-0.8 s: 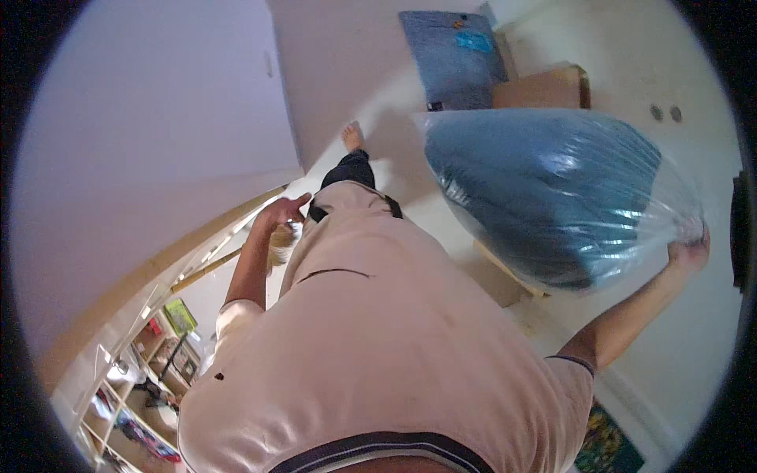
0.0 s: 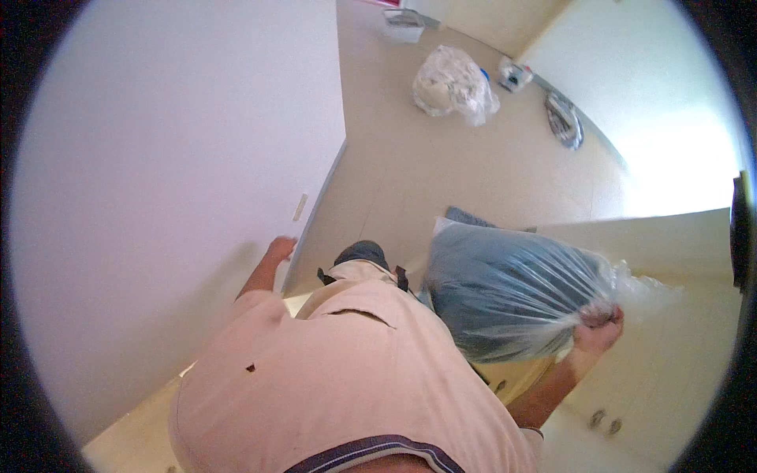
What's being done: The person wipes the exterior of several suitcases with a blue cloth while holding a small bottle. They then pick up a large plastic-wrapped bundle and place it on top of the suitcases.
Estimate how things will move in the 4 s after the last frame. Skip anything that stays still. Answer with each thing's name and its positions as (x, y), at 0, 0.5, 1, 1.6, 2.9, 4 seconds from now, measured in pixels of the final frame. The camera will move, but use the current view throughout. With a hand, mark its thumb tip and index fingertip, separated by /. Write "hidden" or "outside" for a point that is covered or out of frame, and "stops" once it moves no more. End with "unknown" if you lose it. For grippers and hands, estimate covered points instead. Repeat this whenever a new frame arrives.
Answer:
large dark blue bundle in clear plastic bag: (515, 292) (429, 156) (342, 13) (320, 25) outside (323, 9)
left hand: (295, 238)/(293, 248) (282, 291)/(284, 301) (278, 209)/(280, 218) (363, 205)/(369, 218) outside (316, 8)/(308, 12)
right hand: (616, 305)/(609, 317) (521, 92)/(523, 99) outside (300, 27)/(308, 30) outside/(316, 6) (321, 9)/(318, 9)

